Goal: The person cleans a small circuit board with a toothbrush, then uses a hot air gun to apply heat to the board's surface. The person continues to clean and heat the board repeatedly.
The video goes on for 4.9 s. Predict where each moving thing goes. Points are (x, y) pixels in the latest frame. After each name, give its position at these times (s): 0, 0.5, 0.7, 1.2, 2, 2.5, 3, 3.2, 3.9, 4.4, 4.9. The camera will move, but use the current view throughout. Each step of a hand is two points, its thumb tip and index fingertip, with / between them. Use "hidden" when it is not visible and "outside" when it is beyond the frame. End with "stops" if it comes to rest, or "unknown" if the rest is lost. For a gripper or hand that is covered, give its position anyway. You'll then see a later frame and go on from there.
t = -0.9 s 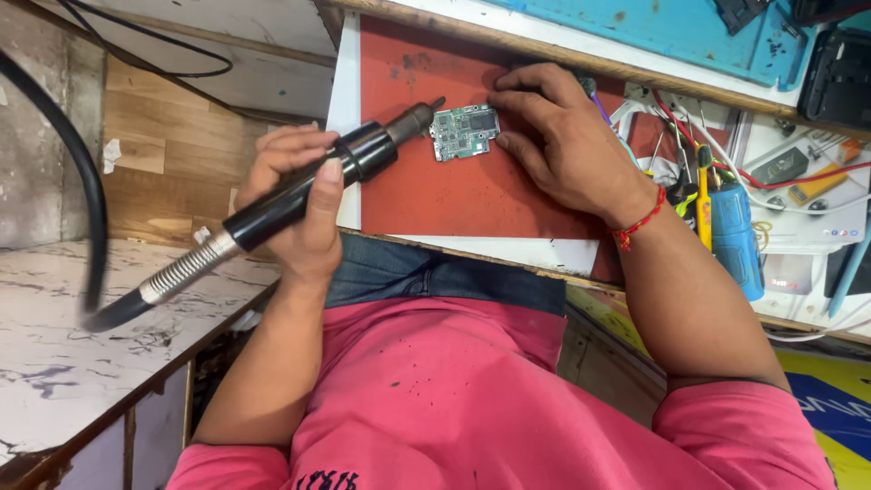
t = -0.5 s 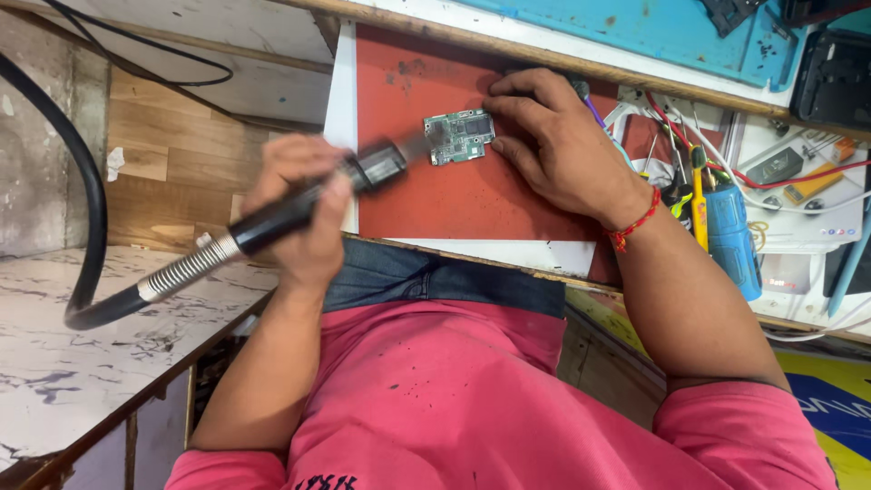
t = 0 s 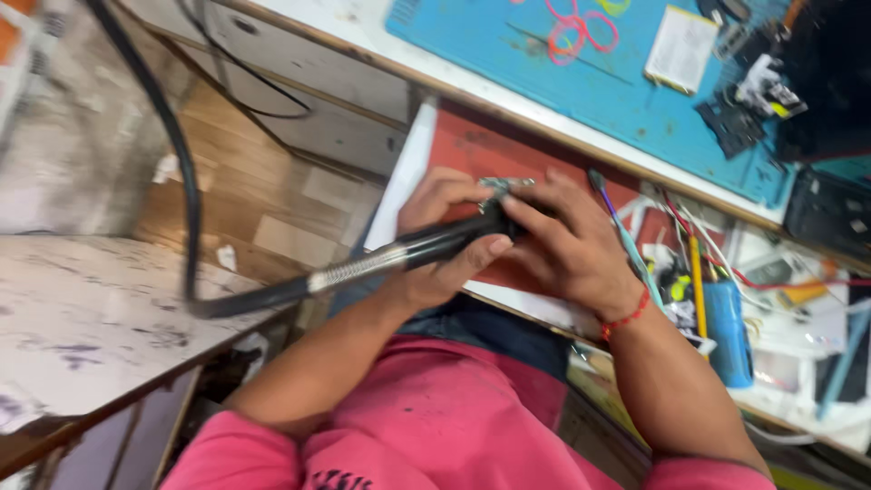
black hot air gun with hose: (438, 241) outside outside outside hidden hidden hidden hidden hidden hidden hidden
purple toothbrush: (619, 229) (619, 229) (619, 229) (571, 202) (577, 237) (524, 239) (556, 210) (550, 208) (557, 215) (521, 232) (528, 235)
small green circuit board: (505, 186) (505, 186) (505, 186) (505, 186) (529, 223) (532, 220) (529, 222) (527, 219) (529, 220) (535, 218) (542, 217)
left hand: (488, 241)/(473, 202) (222, 22)/outside outside outside (508, 234)/(498, 191) (507, 236)/(498, 197) (510, 237)/(501, 198) (505, 236)/(502, 193) (508, 234)/(504, 192) (507, 232)/(504, 191) (512, 237)/(502, 199)
right hand: (507, 266)/(518, 204) (539, 220)/(573, 179) (509, 244)/(511, 209) (527, 246)/(526, 234) (596, 275)/(586, 244) (562, 282)/(540, 228) (565, 274)/(544, 228) (564, 275)/(543, 226) (568, 267)/(547, 224) (562, 272)/(540, 228) (559, 273)/(536, 223)

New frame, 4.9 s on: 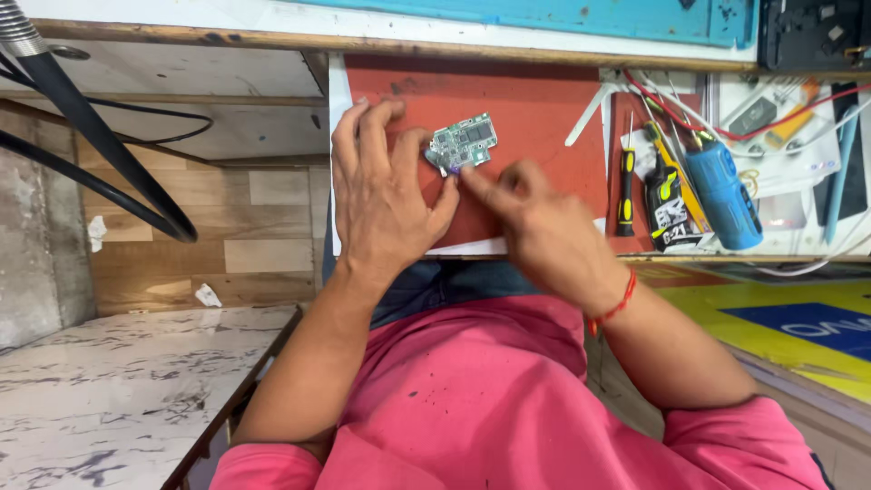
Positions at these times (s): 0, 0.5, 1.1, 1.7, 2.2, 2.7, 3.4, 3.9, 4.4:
purple toothbrush: (457, 170) (487, 145) (455, 170) (483, 132) (456, 148) (488, 134) (478, 146) (459, 170) (469, 161)
right hand: (513, 197)/(469, 151) (527, 199)/(486, 156) (530, 201)/(486, 161) (527, 192)/(483, 141) (487, 195)/(460, 149) (516, 191)/(493, 149) (512, 189)/(484, 148) (518, 194)/(478, 154) (523, 195)/(485, 150)

